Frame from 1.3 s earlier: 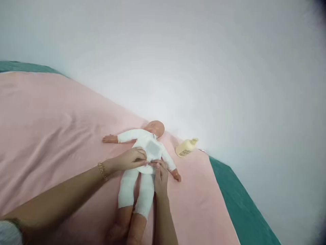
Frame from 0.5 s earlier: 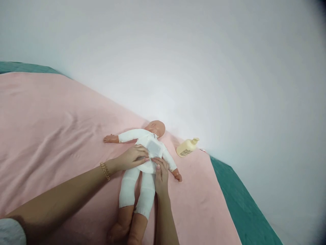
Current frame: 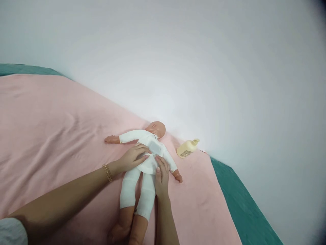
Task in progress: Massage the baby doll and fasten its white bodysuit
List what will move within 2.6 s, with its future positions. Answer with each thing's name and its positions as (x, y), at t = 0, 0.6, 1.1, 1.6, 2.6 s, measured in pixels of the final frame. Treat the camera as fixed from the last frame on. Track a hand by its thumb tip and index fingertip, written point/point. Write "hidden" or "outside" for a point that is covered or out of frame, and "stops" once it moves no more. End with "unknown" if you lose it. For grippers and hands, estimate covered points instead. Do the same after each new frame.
left hand: (148, 156)/(151, 155) (149, 157)/(150, 158) (157, 137)/(158, 143) (155, 144)/(155, 146) (153, 144)/(153, 145)
right hand: (158, 168)/(155, 158) (158, 165)/(152, 159) (166, 144)/(157, 144) (161, 143)/(154, 145) (157, 145)/(153, 144)

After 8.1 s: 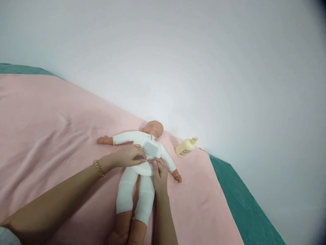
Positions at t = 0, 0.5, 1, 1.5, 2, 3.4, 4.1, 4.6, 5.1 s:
left hand: (147, 163)/(146, 164) (149, 160)/(149, 161) (148, 154)/(147, 156) (153, 141)/(153, 145) (152, 146)/(153, 147) (151, 148)/(152, 143) (150, 158)/(150, 163) (139, 182)/(141, 182) (141, 180)/(145, 176)
right hand: (155, 161)/(148, 161) (155, 163)/(149, 158) (159, 157)/(151, 156) (159, 141)/(152, 143) (159, 143)/(152, 144) (155, 144)/(151, 142) (163, 158)/(157, 158) (152, 172)/(145, 172) (151, 168)/(144, 171)

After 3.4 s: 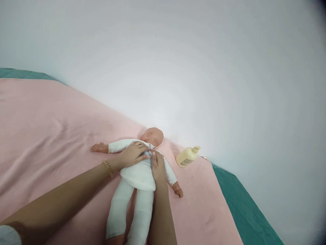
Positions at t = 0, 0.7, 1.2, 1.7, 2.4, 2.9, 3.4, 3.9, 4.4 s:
left hand: (150, 157)/(151, 152) (147, 171)/(146, 176) (133, 200)/(136, 200) (135, 197)/(141, 191) (136, 190)/(143, 185) (143, 174)/(145, 175) (143, 173)/(144, 176) (143, 167)/(144, 171) (145, 157)/(146, 160)
right hand: (154, 153)/(149, 150) (162, 170)/(155, 169) (149, 186)/(141, 186) (148, 181)/(140, 184) (148, 178)/(141, 182) (151, 173)/(145, 173) (150, 175)/(143, 176) (151, 171)/(145, 171) (156, 165)/(151, 166)

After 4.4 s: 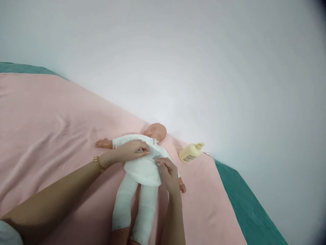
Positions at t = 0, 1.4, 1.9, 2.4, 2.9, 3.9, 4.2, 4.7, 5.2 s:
left hand: (149, 154)/(150, 156) (150, 155)/(153, 149) (150, 154)/(153, 147) (150, 156)/(152, 148) (151, 153)/(154, 143) (135, 197)/(144, 189) (142, 184)/(149, 182) (140, 182)/(148, 179) (143, 171)/(148, 171)
right hand: (160, 162)/(155, 162) (158, 149)/(152, 148) (158, 149)/(153, 146) (157, 149)/(152, 147) (165, 150)/(159, 146) (151, 182)/(144, 184) (153, 178)/(147, 177) (151, 172)/(145, 177) (155, 167)/(148, 168)

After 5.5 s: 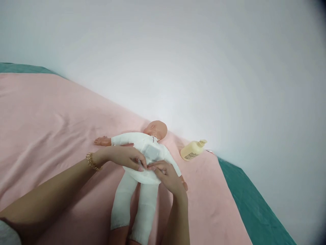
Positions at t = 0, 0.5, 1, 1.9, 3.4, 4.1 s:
left hand: (143, 170)/(147, 170) (147, 160)/(150, 163) (147, 161)/(149, 165) (151, 151)/(154, 148) (151, 151)/(154, 142) (144, 137)/(148, 141)
right hand: (152, 167)/(145, 169) (155, 162)/(148, 163) (152, 162)/(147, 167) (157, 151)/(152, 147) (155, 149)/(153, 143) (157, 150)/(155, 143)

